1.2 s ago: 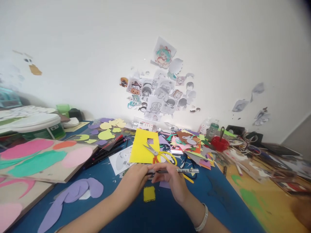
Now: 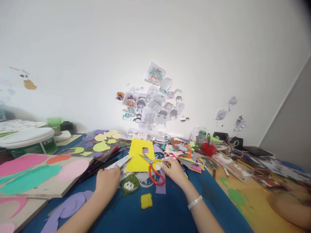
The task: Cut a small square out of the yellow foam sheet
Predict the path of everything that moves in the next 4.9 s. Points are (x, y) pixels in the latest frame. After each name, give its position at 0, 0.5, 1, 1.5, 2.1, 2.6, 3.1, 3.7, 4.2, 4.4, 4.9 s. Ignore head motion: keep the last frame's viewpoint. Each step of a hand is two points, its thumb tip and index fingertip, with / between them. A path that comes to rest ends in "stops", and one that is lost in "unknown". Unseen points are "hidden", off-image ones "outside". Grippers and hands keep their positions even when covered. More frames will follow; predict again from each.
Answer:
small yellow foam square: (146, 201) (147, 200) (141, 174) (135, 167) (136, 172) stops
red and yellow scissors: (152, 162) (152, 163) (160, 158) (150, 171) (147, 174) (147, 175) (146, 174) stops
white marker pen: (122, 166) (127, 173) (127, 173) hidden hidden hidden hidden hidden hidden hidden hidden
left hand: (124, 175)/(116, 174) (148, 203)/(144, 193) (147, 176)/(145, 177) (139, 165)/(139, 171) (141, 168)/(141, 174) (141, 167)/(142, 173) (141, 167)/(142, 172) (141, 167)/(142, 171) (139, 165)/(138, 172) stops
right hand: (162, 164)/(163, 162) (155, 166)/(156, 161) (157, 162)/(161, 154) (148, 183)/(145, 170) (148, 186)/(144, 179) (149, 185)/(142, 179) (147, 185)/(141, 179) (147, 185)/(140, 178) (145, 188)/(140, 179) (145, 189)/(140, 178) (144, 186)/(139, 177)

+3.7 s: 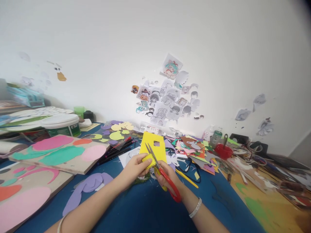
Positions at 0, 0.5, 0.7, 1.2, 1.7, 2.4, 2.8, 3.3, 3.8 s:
small yellow foam square: (149, 161) (147, 161) (147, 161) (147, 161) (146, 160) (145, 158) stops
red and yellow scissors: (158, 166) (157, 166) (157, 166) (156, 166) (157, 165) (158, 166) (158, 166) (160, 166) (167, 159)
left hand: (154, 158)/(153, 162) (151, 155)/(150, 162) (152, 157)/(151, 164) (152, 157)/(150, 164) (152, 157)/(149, 161) (152, 157)/(151, 156) (152, 157)/(153, 156) (150, 155)/(150, 155) (147, 150)/(150, 153)
right hand: (159, 175)/(152, 168) (157, 178)/(152, 169) (158, 179)/(151, 168) (156, 176)/(150, 167) (158, 176)/(151, 166) (159, 176)/(153, 169) (160, 177)/(154, 171) (162, 175)/(155, 168) (163, 166)/(166, 155)

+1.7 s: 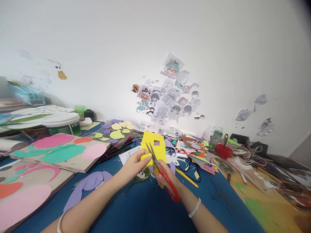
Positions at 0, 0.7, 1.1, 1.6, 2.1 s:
red and yellow scissors: (157, 164) (158, 165) (158, 165) (160, 165) (167, 158)
left hand: (152, 156)/(149, 160) (152, 156)/(152, 155) (153, 156)/(153, 155) (151, 154)/(150, 154) (147, 149)/(150, 152)
right hand: (159, 175)/(151, 165) (159, 175)/(153, 168) (160, 176)/(155, 170) (162, 174)/(155, 167) (163, 165)/(167, 155)

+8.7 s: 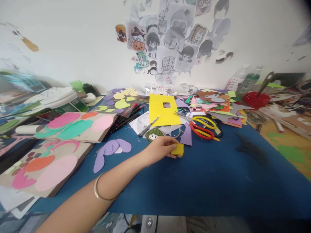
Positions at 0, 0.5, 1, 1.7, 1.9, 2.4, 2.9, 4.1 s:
white marker pen: (150, 126) (150, 126) (150, 126) (150, 121) (151, 119) (155, 119) (156, 120) (159, 120)
left hand: (180, 144)/(181, 145) (179, 145)/(182, 145) (174, 156)/(182, 149) (153, 125)/(150, 122) (148, 123)/(147, 125) (153, 123)/(151, 126) (154, 123)/(152, 126) (156, 125)/(153, 130)

